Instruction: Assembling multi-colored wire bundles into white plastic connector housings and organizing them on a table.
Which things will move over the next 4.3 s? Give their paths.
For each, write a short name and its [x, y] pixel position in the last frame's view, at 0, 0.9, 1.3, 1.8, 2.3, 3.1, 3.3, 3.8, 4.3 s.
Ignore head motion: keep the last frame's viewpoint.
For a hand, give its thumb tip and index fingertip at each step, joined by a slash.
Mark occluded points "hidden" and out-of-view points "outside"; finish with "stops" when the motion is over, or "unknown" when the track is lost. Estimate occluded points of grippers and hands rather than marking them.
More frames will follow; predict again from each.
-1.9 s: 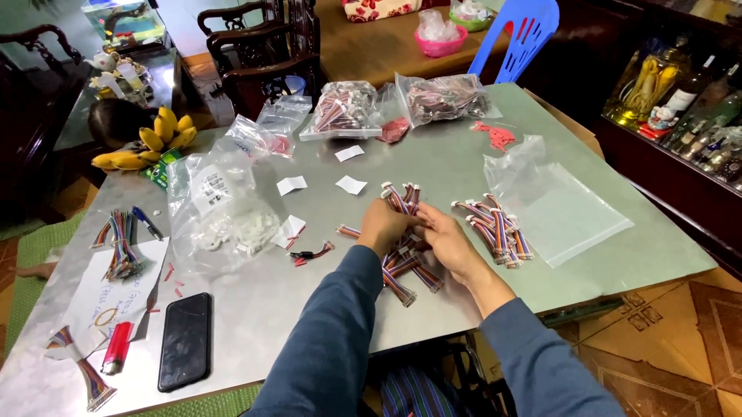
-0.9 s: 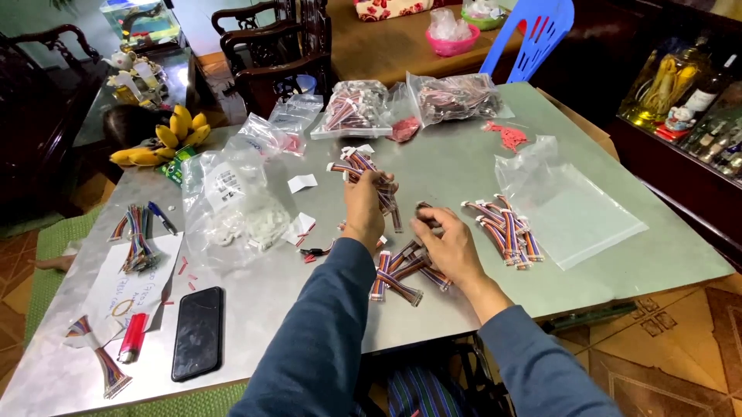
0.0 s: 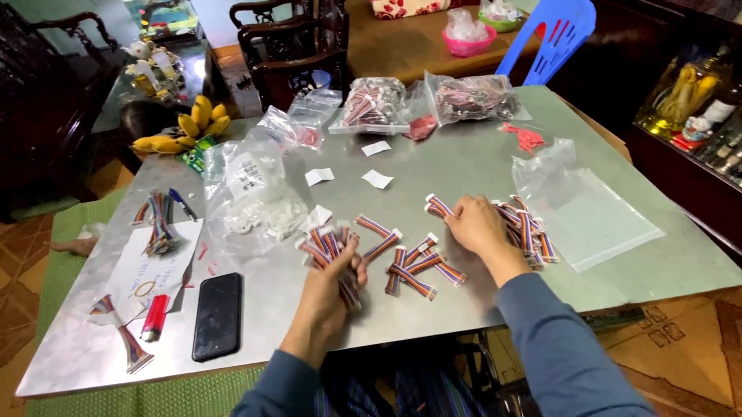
large bunch of multi-colored wires: [333, 257] [329, 262] [337, 262] [350, 239] [358, 235] [392, 227] [394, 225] [439, 224] [428, 215]
small bunch of multi-colored wires: [417, 268] [417, 268] [417, 268] [417, 268] [412, 264] [451, 237] [448, 234] [478, 231] [473, 223]
left hand: [358, 236]/[357, 243] [348, 240]/[350, 252] [353, 244]/[359, 241] [398, 252]/[377, 230] [376, 246]/[374, 263] [405, 252]/[385, 248] [396, 250]/[386, 248] [439, 248]/[427, 242] [442, 226]/[440, 232]
right hand: [447, 217]/[457, 217] [375, 246]/[372, 215] [396, 233]/[402, 228] [401, 228]/[408, 236] [414, 290]/[420, 254] [452, 245]/[462, 238] [453, 250]/[460, 247] [479, 239]/[476, 244] [468, 233]/[466, 239]

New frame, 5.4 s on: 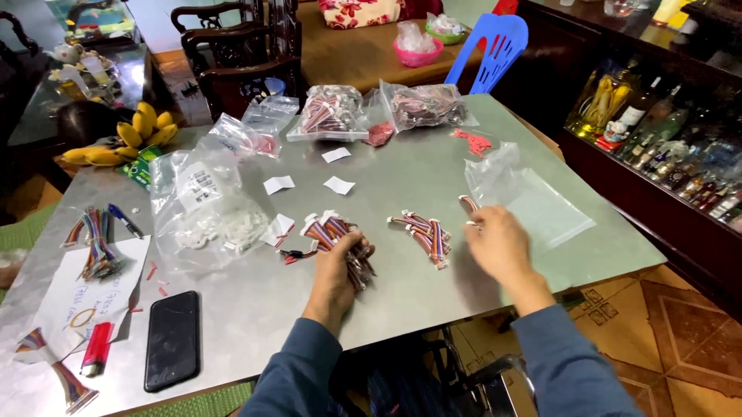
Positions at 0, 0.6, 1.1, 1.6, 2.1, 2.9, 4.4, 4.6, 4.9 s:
small bunch of multi-colored wires: [472, 211] [476, 223] [465, 203] [442, 214] hidden hidden hidden hidden hidden
cluster of multi-colored wires with white connectors: [424, 235] [424, 235] [424, 235] [424, 235] [426, 234] [421, 189] [386, 213] hidden hidden
left hand: [361, 231]/[354, 229] [363, 234]/[355, 231] [364, 236]/[358, 233] [366, 234]/[360, 232] [369, 234]/[362, 234] [373, 234]/[364, 232] [375, 222]/[367, 226] [379, 216]/[373, 221] [363, 215]/[359, 218]
right hand: [467, 231]/[474, 222] [472, 241]/[491, 231] [473, 212]/[475, 211] [432, 214]/[453, 223] [416, 244]/[431, 230] [423, 199]/[434, 198] [386, 215]/[384, 219] [371, 230]/[371, 233] [370, 226]/[366, 219]

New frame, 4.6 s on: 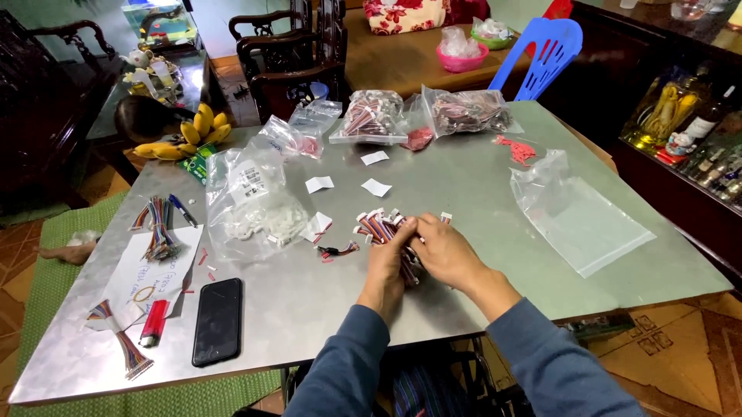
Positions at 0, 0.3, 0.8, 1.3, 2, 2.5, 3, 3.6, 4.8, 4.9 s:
large bunch of multi-colored wires: [391, 240] [381, 239] [385, 240] [391, 242] [389, 243] [360, 260] [377, 247] [397, 240] [355, 253] [359, 256]
clear plastic zip bag: [577, 214] [577, 214] [577, 214] [577, 214] [577, 214] [577, 214] [518, 234] [483, 285] [457, 255] [457, 255]
left hand: [418, 219]/[411, 225] [401, 218]/[397, 221] [399, 223]/[401, 232] [410, 228]/[406, 235] [420, 227]/[413, 228] [384, 254]/[379, 256] [407, 246]/[401, 239] [420, 246]/[413, 243] [375, 260]/[358, 232] [392, 266]/[373, 246]
right hand: [409, 233]/[408, 237] [409, 229]/[404, 222] [444, 210]/[459, 195] [457, 262]/[468, 251] [414, 249]/[417, 258] [541, 237]/[565, 213] [467, 278]/[459, 277] [489, 231]/[505, 214] [381, 265]/[402, 213] [387, 274]/[398, 235]

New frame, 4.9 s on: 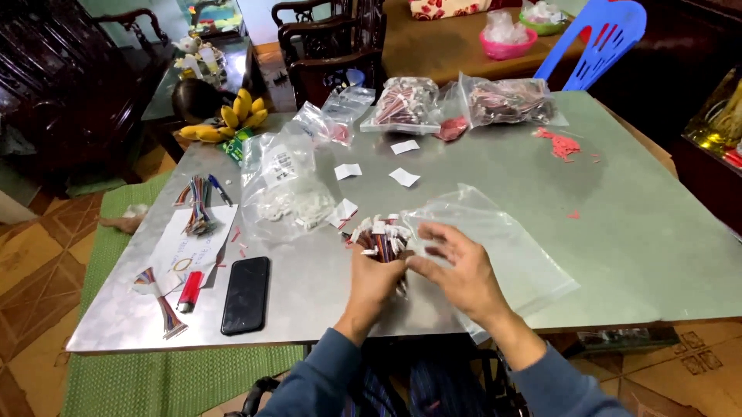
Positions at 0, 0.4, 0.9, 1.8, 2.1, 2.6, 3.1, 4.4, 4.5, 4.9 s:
large bunch of multi-colored wires: [381, 243] [418, 286] [420, 298] [417, 299] [422, 295] [470, 285] [534, 286] [567, 294] [566, 294] [524, 308]
clear plastic zip bag: [496, 255] [496, 255] [496, 255] [496, 255] [496, 255] [496, 255] [496, 255] [473, 239] [468, 238] [455, 247]
left hand: [414, 256]/[397, 235] [448, 304]/[442, 285] [455, 318]/[444, 302] [453, 320]/[435, 303] [447, 307]/[445, 294] [464, 310]/[449, 239] [523, 317]/[510, 249] [469, 296]/[469, 280] [473, 298]/[470, 278] [476, 270]/[475, 283]
right hand: [407, 263]/[422, 226] [431, 286]/[432, 253] [442, 281]/[428, 271] [436, 285]/[426, 271] [427, 318]/[432, 270] [439, 289]/[436, 263] [508, 255]/[488, 273] [546, 274]/[538, 260] [541, 276]/[534, 263] [492, 300]/[492, 292]

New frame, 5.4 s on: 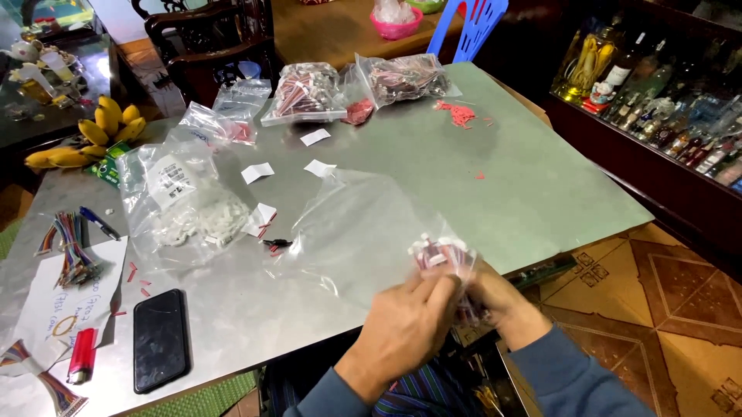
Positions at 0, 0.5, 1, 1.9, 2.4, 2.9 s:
large bunch of multi-colored wires: [446, 272] [457, 277] [458, 269] [401, 273] [393, 287] [385, 298]
clear plastic zip bag: [365, 237] [377, 229] [399, 225] [447, 297] [452, 314] [442, 326]
left hand: [449, 295]/[450, 290] [415, 324]/[411, 316] [403, 324]/[413, 316] [559, 384]/[526, 375] [407, 305]/[367, 255] [407, 308]/[380, 283]
right hand: [423, 274]/[414, 266] [435, 264]/[421, 245] [442, 254]/[428, 251] [380, 251]/[375, 259] [377, 269]/[367, 269] [370, 280]/[376, 275]

